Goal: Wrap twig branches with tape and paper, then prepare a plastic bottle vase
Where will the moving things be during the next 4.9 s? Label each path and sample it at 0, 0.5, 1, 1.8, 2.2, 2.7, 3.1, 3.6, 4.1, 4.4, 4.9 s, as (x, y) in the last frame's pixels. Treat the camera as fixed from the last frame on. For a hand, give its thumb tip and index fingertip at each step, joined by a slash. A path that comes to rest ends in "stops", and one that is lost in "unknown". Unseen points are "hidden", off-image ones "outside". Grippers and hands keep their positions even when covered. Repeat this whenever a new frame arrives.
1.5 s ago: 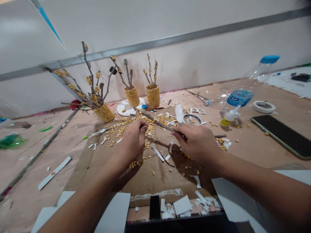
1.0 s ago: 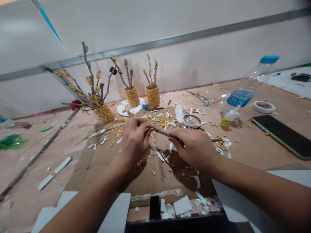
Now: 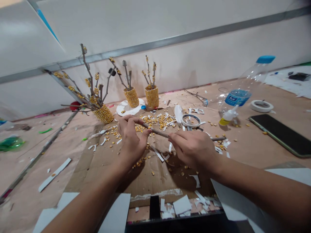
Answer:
twig with corn kernels: (168, 136) (174, 130) (173, 131) (173, 132) (170, 132) (169, 133) (169, 134) stops
left hand: (147, 127)/(143, 123) (139, 130)/(140, 133) (141, 132)/(143, 134) (138, 125)/(140, 128) (146, 127)/(146, 130) (151, 132)/(153, 134) (152, 132)/(154, 133) (152, 131)/(154, 132) (151, 131)/(153, 129) (149, 131)/(154, 128) (149, 131)/(154, 131)
right hand: (173, 139)/(170, 140) (175, 131)/(176, 132) (175, 133)/(176, 134) (176, 132)/(176, 134) (176, 135)/(175, 136) (176, 135)/(174, 138) (176, 137)/(173, 140) stops

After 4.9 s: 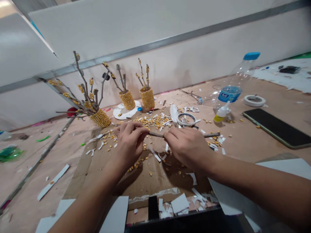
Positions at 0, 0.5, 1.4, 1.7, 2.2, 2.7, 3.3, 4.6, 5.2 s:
twig with corn kernels: (163, 136) (162, 136) (164, 132) (166, 128) (164, 124) (150, 119) (140, 57) (132, 83) (135, 83)
left hand: (144, 132)/(149, 133) (145, 132)/(149, 132) (133, 132)/(131, 122) (139, 133)/(142, 129) (139, 131)/(142, 131) (134, 128)/(130, 122) (121, 133)/(101, 125) (123, 135)/(116, 124) (124, 133)/(120, 124)
right hand: (169, 138)/(168, 141) (169, 139)/(167, 141) (169, 132)/(168, 133) (176, 124)/(175, 130) (174, 124)/(171, 124) (159, 119)/(160, 121) (143, 63)/(146, 64) (134, 88)/(137, 83) (137, 92)/(139, 87)

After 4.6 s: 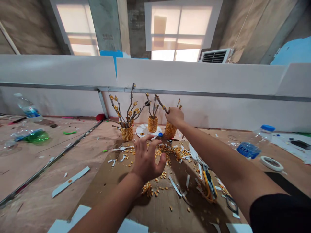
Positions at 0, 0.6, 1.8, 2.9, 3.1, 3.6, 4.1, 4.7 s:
twig with corn kernels: (167, 111) (169, 113) (173, 111) stops
clear plastic bottle with blue cap: (254, 144) (254, 144) (276, 140) (187, 166) (189, 167) (197, 188) (205, 163) (198, 173)
blue bottle label: (249, 150) (249, 150) (258, 139) (189, 171) (192, 170) (200, 182) (197, 164) (200, 168)
left hand: (162, 153)/(161, 142) (162, 153)/(162, 143) (168, 153)/(171, 150) (194, 176)/(187, 162) (193, 173)/(180, 157) (195, 180)/(193, 178) (194, 168)/(189, 158) (191, 175)/(195, 176)
right hand: (166, 115)/(169, 112) (168, 120)/(170, 116) (249, 132)/(262, 128) (202, 171)/(190, 160) (207, 173)/(194, 158) (212, 174)/(188, 177) (235, 151)/(195, 155) (204, 177)/(194, 150)

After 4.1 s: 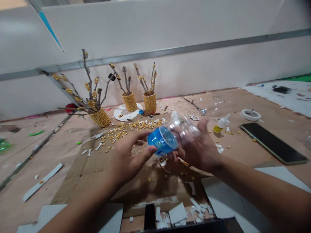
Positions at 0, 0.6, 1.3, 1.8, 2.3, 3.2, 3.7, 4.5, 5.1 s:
clear plastic bottle with blue cap: (173, 136) (168, 148) (171, 166) (172, 167) (171, 167) (172, 167) (174, 170) (170, 151) (170, 152)
blue bottle label: (162, 140) (168, 142) (164, 146) (163, 147) (162, 148) (162, 149) (162, 151) (169, 142) (169, 141)
left hand: (156, 146)/(154, 135) (156, 153)/(159, 154) (162, 162)/(162, 163) (164, 161)/(161, 163) (166, 163)/(161, 165) (166, 166)/(160, 171) (165, 165)/(158, 169) (159, 153)/(162, 154) (152, 147)/(154, 152)
right hand: (202, 116)/(161, 130) (165, 155)/(163, 124) (169, 141)/(162, 147) (168, 142)/(154, 147) (167, 143)/(157, 151) (167, 144)/(160, 151) (166, 145)/(162, 160) (163, 146)/(169, 130) (167, 143)/(165, 133)

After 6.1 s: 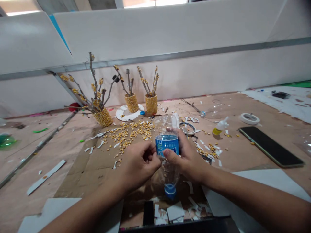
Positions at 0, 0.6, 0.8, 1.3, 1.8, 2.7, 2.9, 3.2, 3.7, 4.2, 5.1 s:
clear plastic bottle with blue cap: (168, 152) (160, 133) (160, 134) (160, 141) (163, 138) (160, 121) (159, 124) (143, 113) (149, 117) (146, 117) (141, 117)
blue bottle label: (167, 145) (161, 131) (161, 132) (160, 138) (163, 137) (174, 129) (169, 140) (185, 133) (185, 109) (178, 104) (180, 102)
yellow and black utility knife: (187, 140) (187, 140) (187, 140) (187, 140) (187, 140) (187, 140) (187, 140) (187, 140) (187, 140) (187, 140) (183, 152)
left hand: (154, 155)/(153, 161) (163, 152)/(157, 130) (160, 153)/(154, 129) (157, 157)/(157, 136) (153, 157)/(157, 130) (152, 144)/(147, 119) (151, 144)/(148, 121) (137, 133)/(133, 113) (143, 137)/(137, 117) (143, 137)/(136, 118) (133, 133)/(140, 121)
right hand: (162, 151)/(165, 132) (171, 137)/(177, 120) (168, 146)/(162, 144) (165, 148)/(169, 155) (171, 136)/(174, 142) (181, 126)/(175, 125) (164, 142)/(171, 150) (180, 137)/(184, 145) (181, 102)/(181, 105) (174, 94)/(177, 93) (181, 143)/(185, 140)

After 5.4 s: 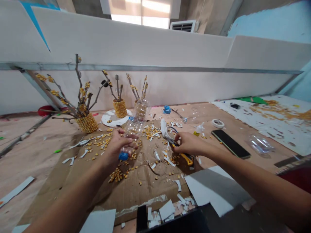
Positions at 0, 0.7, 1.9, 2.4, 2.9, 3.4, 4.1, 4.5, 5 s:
clear plastic bottle with blue cap: (137, 124) (142, 127) (151, 131) (157, 133) (156, 131) (155, 132) (157, 131) (164, 136) (153, 129)
yellow and black utility knife: (185, 156) (167, 134) (157, 147) (159, 147) (160, 147) hidden hidden hidden (160, 144)
left hand: (135, 139)/(125, 132) (147, 144)/(144, 140) (158, 152)/(144, 140) (158, 154)/(144, 139) (158, 154)/(140, 144) (162, 157)/(146, 147) (160, 157)/(151, 147) (162, 168)/(158, 155) (147, 145)/(141, 138)
right hand: (175, 149)/(176, 143) (163, 137)/(163, 136) (156, 155)/(149, 148) (157, 151)/(153, 153) (158, 149)/(152, 146) (159, 150)/(154, 150) (159, 148)/(154, 150) (161, 151)/(156, 156) (160, 149)/(151, 142)

